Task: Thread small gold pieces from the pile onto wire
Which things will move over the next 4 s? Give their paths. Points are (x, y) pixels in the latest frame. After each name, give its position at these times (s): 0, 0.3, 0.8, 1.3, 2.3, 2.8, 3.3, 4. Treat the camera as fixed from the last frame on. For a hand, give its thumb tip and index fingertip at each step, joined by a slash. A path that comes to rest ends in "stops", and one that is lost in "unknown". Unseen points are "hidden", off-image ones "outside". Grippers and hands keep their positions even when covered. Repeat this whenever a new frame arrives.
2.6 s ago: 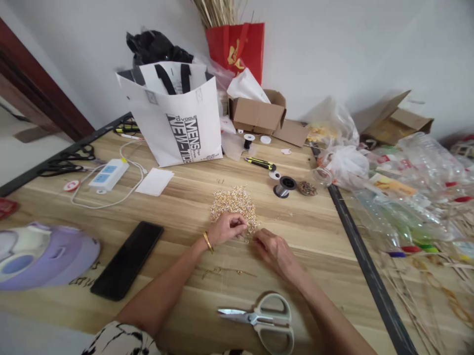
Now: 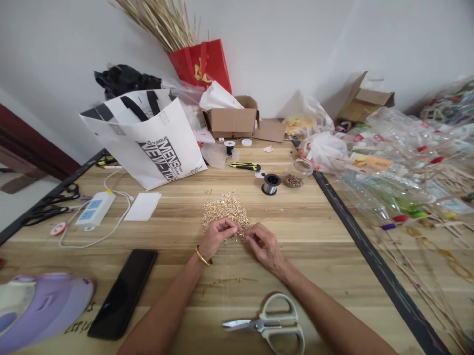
left hand: (238, 230)/(238, 232) (241, 232)/(237, 231) (244, 233)/(241, 233) (245, 234)/(241, 234) (247, 239)/(246, 239) (247, 235)/(244, 236) (243, 230)/(240, 231) (246, 237)/(245, 237)

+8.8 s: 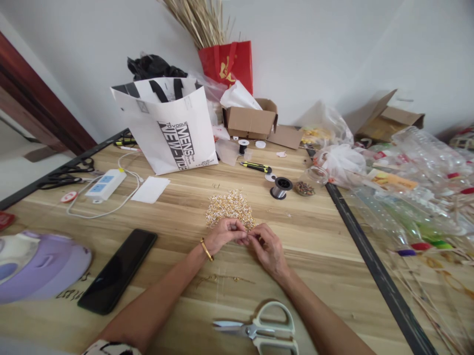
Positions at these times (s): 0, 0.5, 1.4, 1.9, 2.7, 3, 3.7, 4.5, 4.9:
right hand: (251, 237)/(248, 239) (250, 238)/(247, 240) (250, 238)/(246, 238) (247, 237)/(246, 228) (250, 233)/(248, 227) (252, 229)/(249, 227) (250, 232)/(246, 232) (254, 228)/(252, 232) (258, 225)/(255, 231)

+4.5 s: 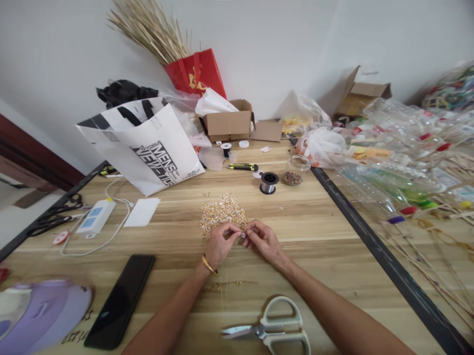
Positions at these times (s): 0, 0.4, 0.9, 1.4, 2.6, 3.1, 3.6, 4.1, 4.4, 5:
right hand: (246, 230)/(245, 233) (249, 226)/(249, 232) (249, 228)/(248, 231) (247, 231)/(249, 235) (245, 235)/(247, 240) (247, 237)/(243, 239) (246, 238)/(236, 229) (245, 237)/(240, 236) (244, 236)/(243, 238) (244, 236)/(243, 239)

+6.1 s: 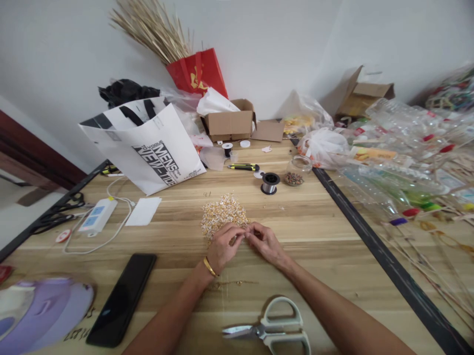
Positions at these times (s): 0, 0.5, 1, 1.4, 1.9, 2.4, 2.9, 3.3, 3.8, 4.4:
left hand: (243, 234)/(248, 236) (243, 235)/(246, 237) (244, 234)/(245, 237) (245, 234)/(247, 237) (244, 236)/(245, 237) (244, 234)/(244, 237) (243, 230)/(241, 234) (243, 229)/(241, 235) (236, 224)/(234, 229) (238, 228)/(237, 235)

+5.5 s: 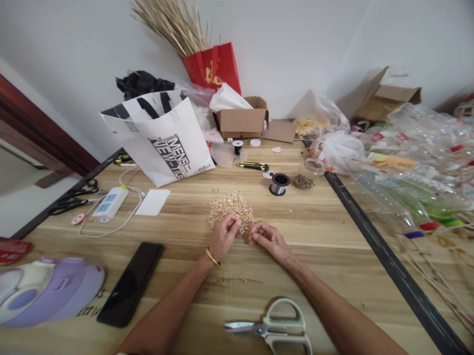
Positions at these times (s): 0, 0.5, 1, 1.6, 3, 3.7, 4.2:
thin wire with small gold beads: (245, 235) (246, 233) (250, 231) (250, 230) (250, 233) (250, 239) (255, 236)
left hand: (243, 222)/(241, 227) (246, 225)/(245, 231) (250, 234)/(248, 232) (247, 230)/(246, 230) (251, 235)/(252, 238) (254, 242)/(251, 247) (255, 241)/(257, 241)
right hand: (253, 235)/(253, 238) (249, 236)/(249, 239) (253, 231)/(253, 234) (257, 233)/(254, 226) (253, 236)/(249, 237) (253, 242)/(251, 247) (259, 235)/(258, 241)

